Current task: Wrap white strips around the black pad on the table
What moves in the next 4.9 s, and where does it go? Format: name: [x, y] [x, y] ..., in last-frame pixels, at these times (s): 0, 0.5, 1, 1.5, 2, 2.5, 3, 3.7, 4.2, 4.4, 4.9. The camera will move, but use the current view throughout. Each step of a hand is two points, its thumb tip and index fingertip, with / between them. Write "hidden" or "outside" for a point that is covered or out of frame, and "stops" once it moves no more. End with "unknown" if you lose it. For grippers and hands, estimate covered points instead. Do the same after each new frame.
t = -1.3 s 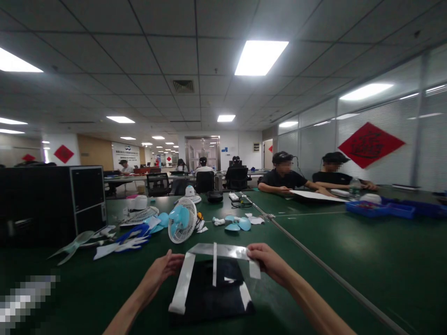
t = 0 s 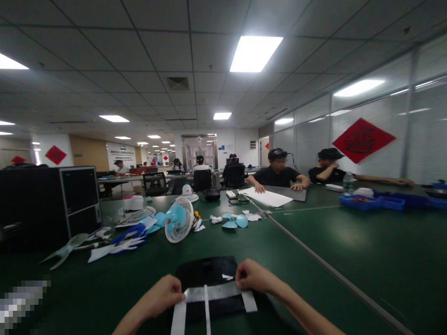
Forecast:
left hand: [186, 297]/[181, 303] [187, 295]/[182, 301] [189, 297]/[203, 290] [186, 299]/[209, 294] [185, 300]/[209, 294] [185, 300]/[209, 294] [186, 298]/[207, 297] [182, 299]/[190, 304] [181, 297]/[188, 302] [184, 295]/[189, 298] [152, 269]/[157, 265]
right hand: [241, 286]/[237, 286] [241, 285]/[237, 284] [240, 288]/[237, 283] [223, 299]/[214, 300] [214, 324]/[204, 312] outside/[202, 320] [222, 319]/[211, 292] [245, 305]/[232, 290] [244, 307]/[233, 293] [239, 296]/[234, 291] [209, 269]/[206, 260]

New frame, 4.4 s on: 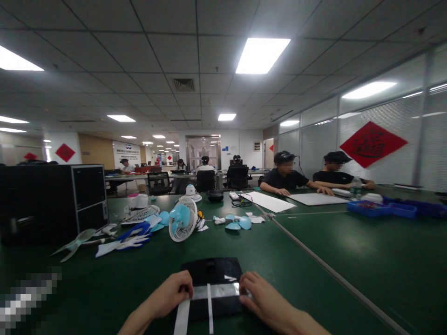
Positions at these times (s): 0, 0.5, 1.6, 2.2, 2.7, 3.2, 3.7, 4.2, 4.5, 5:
black glossy pad: [211, 288] [209, 289] [326, 288] [328, 286] [328, 286] [328, 286] [328, 286] [317, 285] [320, 286] [324, 271]
clear film with white strips: [210, 291] [210, 291] [305, 275] [309, 278] [305, 258] [300, 239] [270, 236] [268, 242] stops
left hand: [188, 294]/[193, 297] [157, 267]/[161, 263] [157, 274]/[159, 267] stops
right hand: [243, 298]/[238, 292] [212, 269]/[210, 260] [325, 266]/[325, 270] [357, 310]/[367, 325] unknown

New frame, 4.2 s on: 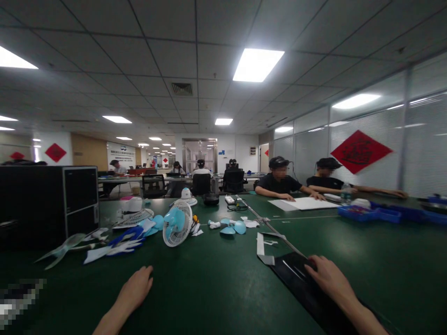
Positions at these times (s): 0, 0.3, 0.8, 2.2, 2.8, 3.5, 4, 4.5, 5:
black glossy pad: [307, 288] [311, 290] [314, 275] [204, 302] [206, 301] [207, 297] stops
clear film with white strips: [262, 247] [262, 247] [262, 247] [261, 244] [266, 241] [220, 241] [207, 266] [207, 300] [205, 301]
left hand: [149, 281]/[152, 273] [150, 281]/[151, 273] [151, 280]/[153, 273] [187, 294]/[185, 269] [188, 294]/[185, 271] [171, 253]/[178, 253] [183, 261]/[186, 274] [186, 303]/[180, 310] [183, 306]/[178, 311]
right hand: [305, 262]/[305, 262] [316, 271]/[316, 273] [331, 264]/[330, 267] [258, 259]/[262, 255] [272, 253]/[270, 256] [252, 253]/[254, 259] [239, 271]/[241, 278] [244, 299]/[243, 299] [240, 299]/[238, 296]

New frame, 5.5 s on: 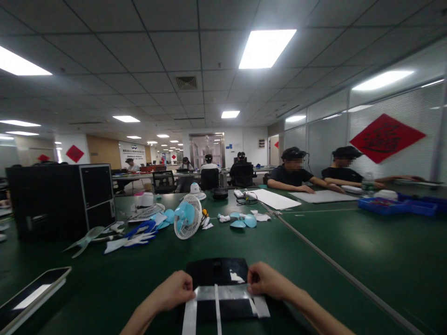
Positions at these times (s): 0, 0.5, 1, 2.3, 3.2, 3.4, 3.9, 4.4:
black glossy pad: [219, 289] [219, 289] [219, 289] [219, 289] [219, 289] [218, 290] [223, 293] [324, 281]
clear film with white strips: [218, 292] [218, 291] [215, 293] [217, 293] [218, 292] [217, 292] [223, 292] [306, 268]
left hand: [195, 296]/[191, 300] [195, 300]/[219, 294] [197, 299]/[220, 298] [196, 296]/[204, 302] [194, 296]/[200, 299] [185, 268]/[187, 272] [165, 269]/[168, 264] [168, 272]/[170, 266]
right hand: [253, 291]/[250, 287] [253, 293]/[250, 285] [225, 313]/[214, 310] [252, 304]/[239, 304] [251, 289]/[250, 297] [233, 279]/[227, 275] [226, 262]/[225, 254] [325, 260]/[325, 264]

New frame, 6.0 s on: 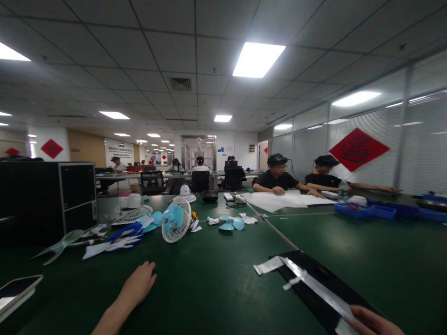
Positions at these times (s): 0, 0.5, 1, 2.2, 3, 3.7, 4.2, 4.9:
black glossy pad: [320, 288] [320, 288] [320, 288] [289, 271] [200, 297] [205, 293] stops
clear film with white strips: hidden [272, 222] hidden [255, 241] [255, 241] [258, 239] [264, 220] [205, 268]
left hand: [154, 276]/[155, 268] [154, 276]/[155, 267] [154, 277]/[156, 268] [156, 277]/[158, 267] [188, 291]/[186, 266] [189, 287]/[183, 263] [189, 283]/[185, 262] [176, 256]/[183, 269]

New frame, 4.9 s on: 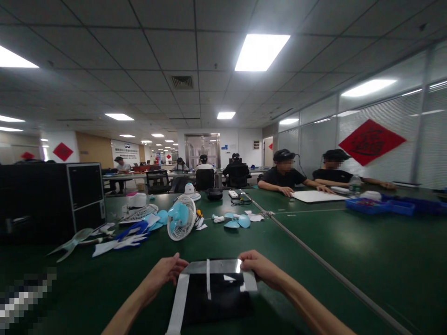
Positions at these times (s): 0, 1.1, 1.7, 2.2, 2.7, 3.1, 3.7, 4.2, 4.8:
clear film with white strips: [210, 267] [211, 293] stops
left hand: [181, 254]/[189, 267] [189, 297]/[185, 300] [187, 298]/[192, 291] [187, 302]/[212, 296] [186, 303]/[211, 299] [187, 302]/[209, 303] [190, 296]/[202, 304] [186, 297]/[195, 303] [185, 297]/[193, 302]
right hand: [243, 268]/[240, 270] [245, 292]/[242, 288] [245, 294]/[242, 285] [235, 288]/[228, 289] [217, 320]/[204, 308] [218, 331]/[206, 318] [232, 315]/[217, 299] [243, 308]/[228, 299] [248, 302]/[233, 295]

